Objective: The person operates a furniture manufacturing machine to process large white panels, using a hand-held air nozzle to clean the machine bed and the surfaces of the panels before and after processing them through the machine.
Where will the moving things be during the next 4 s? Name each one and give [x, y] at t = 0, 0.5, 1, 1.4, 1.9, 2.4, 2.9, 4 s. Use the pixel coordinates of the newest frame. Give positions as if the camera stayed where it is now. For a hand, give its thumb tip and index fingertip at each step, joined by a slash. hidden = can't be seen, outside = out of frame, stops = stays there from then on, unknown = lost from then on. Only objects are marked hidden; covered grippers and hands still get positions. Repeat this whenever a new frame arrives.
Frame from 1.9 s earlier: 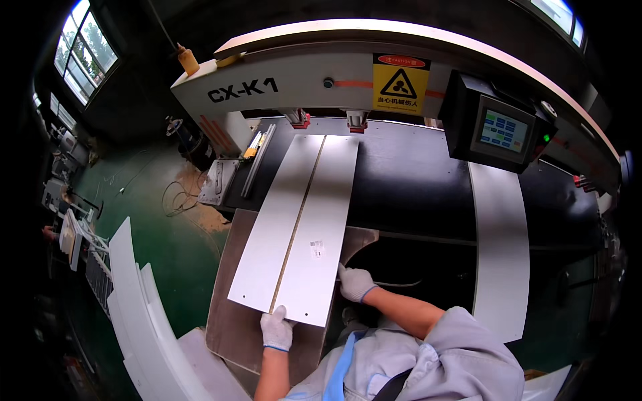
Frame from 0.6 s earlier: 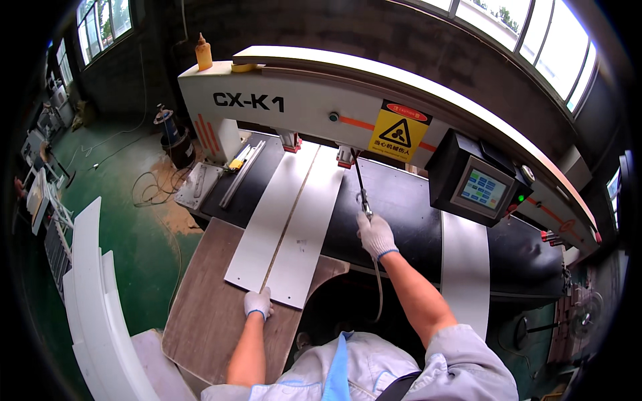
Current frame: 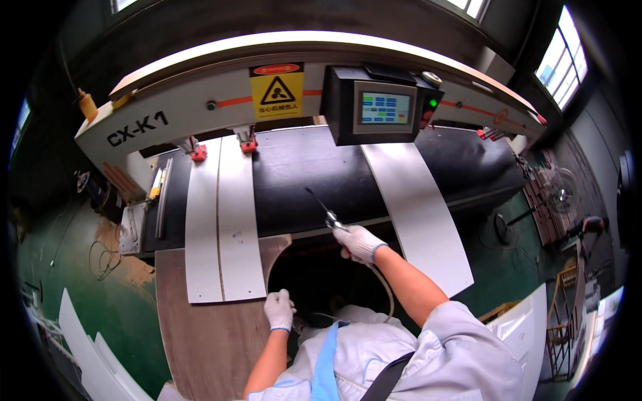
air blow gun with hose: [332, 220] [477, 313] [457, 255] [438, 254] [309, 354] hidden hidden hidden
plain long white panel: [418, 211] [437, 219] [434, 242] [419, 305] outside hidden hidden hidden
left hand: [286, 290]/[289, 298] [404, 272]/[396, 282] [372, 297]/[369, 304] [406, 373]/[394, 373] outside outside unknown
right hand: [340, 233]/[343, 243] [481, 324]/[484, 333] [453, 264]/[455, 270] [428, 261]/[424, 262] [306, 365]/[302, 362] unknown

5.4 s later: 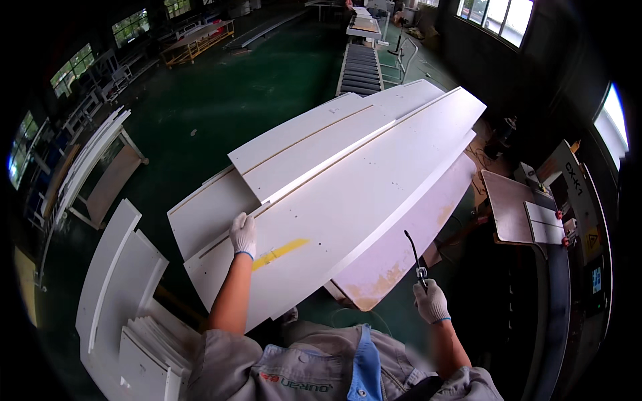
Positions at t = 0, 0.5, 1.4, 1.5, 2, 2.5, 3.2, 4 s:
air blow gun with hose: [421, 274] [457, 301] [536, 265] [550, 269] [550, 326] [541, 358] [577, 353] [549, 317]
white grooved panel: [306, 147] [304, 144] [498, 181] [522, 215] [554, 298] [558, 323] [557, 332] [563, 320]
left hand: [250, 217]/[249, 214] [261, 189]/[263, 191] [517, 212]/[509, 201] [534, 227]/[529, 220] [543, 292]/[542, 295] [526, 337]/[522, 342] [527, 352]/[521, 357] [510, 320]/[508, 320]
right hand: [420, 286]/[424, 288] [449, 306]/[445, 316] [533, 264]/[523, 266] [546, 267]/[540, 273] [551, 322]/[543, 326] [540, 354]/[535, 358] [577, 352]/[573, 354] [550, 320]/[545, 327]

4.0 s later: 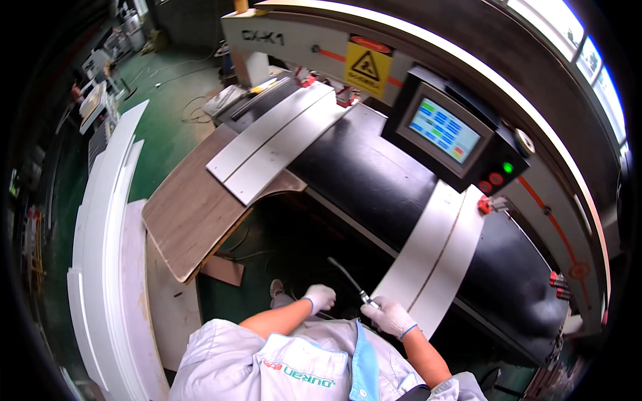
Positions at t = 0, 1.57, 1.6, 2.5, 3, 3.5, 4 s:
air blow gun with hose: [366, 298] [255, 213] [258, 216] [286, 217] [280, 183] [283, 174] [356, 176]
white grooved panel: [278, 137] [208, 212] [209, 212] [289, 163] [284, 148] [270, 146] [272, 144]
left hand: [335, 303]/[333, 303] [209, 249]/[192, 242] [211, 251]/[193, 244] [258, 250]/[253, 224] [260, 219]/[251, 203] [255, 212]/[242, 194] [200, 255]/[185, 248]
right hand: [368, 308]/[375, 312] [260, 228]/[270, 222] [259, 232]/[269, 227] [283, 229]/[302, 219] [278, 192]/[306, 185] [287, 188]/[292, 189] [351, 172]/[347, 183]

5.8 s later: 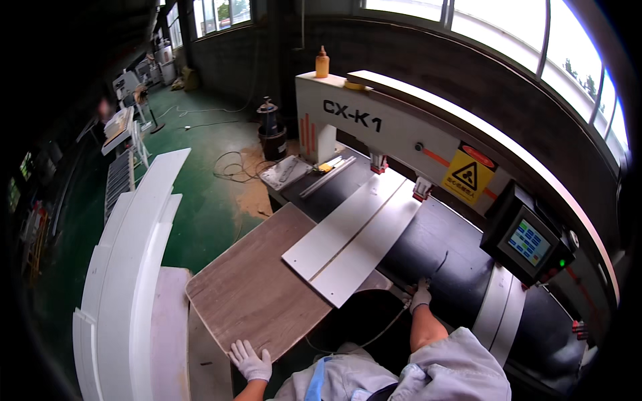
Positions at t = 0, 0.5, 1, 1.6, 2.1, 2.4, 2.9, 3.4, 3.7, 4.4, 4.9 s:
air blow gun with hose: [429, 282] [423, 232] [410, 185] [402, 254] outside outside [479, 400] outside outside outside [501, 344]
white grooved panel: [501, 313] [501, 313] [501, 313] [501, 313] [501, 313] [501, 313] [501, 313] [501, 313] [501, 313] [529, 353] [498, 334]
left hand: [268, 353]/[246, 343] [269, 350]/[250, 340] [268, 351]/[252, 341] [265, 352]/[249, 342] [320, 319]/[318, 304] [425, 328]/[428, 311] [424, 242]/[411, 217] [399, 149]/[396, 153] [423, 175]/[414, 171] [435, 382]/[431, 382] [382, 330]/[381, 330]
right hand: [425, 277]/[416, 285] [415, 236]/[412, 242] [401, 191]/[394, 201] [400, 264]/[406, 276] outside outside outside outside outside outside [498, 350]/[491, 357]

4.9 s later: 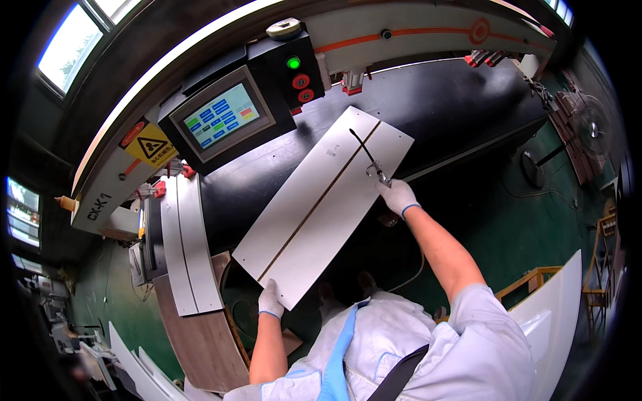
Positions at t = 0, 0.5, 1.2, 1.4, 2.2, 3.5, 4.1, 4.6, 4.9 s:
air blow gun with hose: [379, 174] [403, 152] [446, 277] [434, 271] [396, 236] [314, 275] [287, 289] [292, 279] [303, 275]
white grooved panel: [319, 206] [320, 205] [380, 195] [376, 195] [360, 175] stops
left hand: [274, 280]/[279, 277] [253, 279]/[255, 286] [364, 253]/[359, 256] [382, 270]/[386, 277] [352, 249]/[357, 256] [231, 285]/[213, 285] [228, 281]/[204, 276] stops
right hand: [381, 184]/[388, 192] [406, 163]/[416, 161] [439, 286]/[437, 295] [427, 277]/[422, 286] [390, 244]/[388, 255] [326, 280]/[334, 273] [299, 294]/[307, 288] [301, 290]/[309, 285] [304, 288]/[313, 283]

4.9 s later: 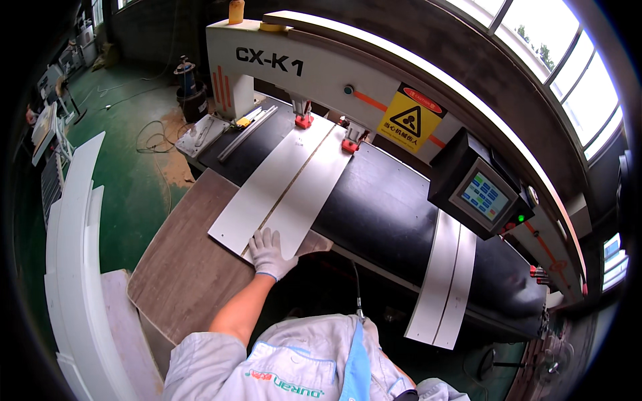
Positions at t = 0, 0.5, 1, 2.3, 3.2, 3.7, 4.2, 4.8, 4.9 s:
air blow gun with hose: [359, 310] [355, 314] [346, 306] [451, 296] [499, 270] [391, 295] [332, 310] hidden hidden
white grooved panel: [287, 187] [287, 187] [287, 187] [287, 187] [289, 190] [261, 252] [258, 292] outside outside
left hand: [297, 258]/[277, 231] [298, 256]/[279, 231] [294, 262]/[272, 237] [287, 263]/[269, 231] [283, 277]/[258, 245] [249, 345]/[238, 343] [256, 357]/[258, 356] outside outside
right hand: [354, 320]/[357, 320] [353, 322]/[356, 322] [350, 321]/[353, 320] [444, 303]/[434, 311] [495, 270]/[489, 279] [395, 304]/[397, 312] [343, 308]/[340, 324] [266, 281]/[272, 292] [234, 297]/[243, 305]

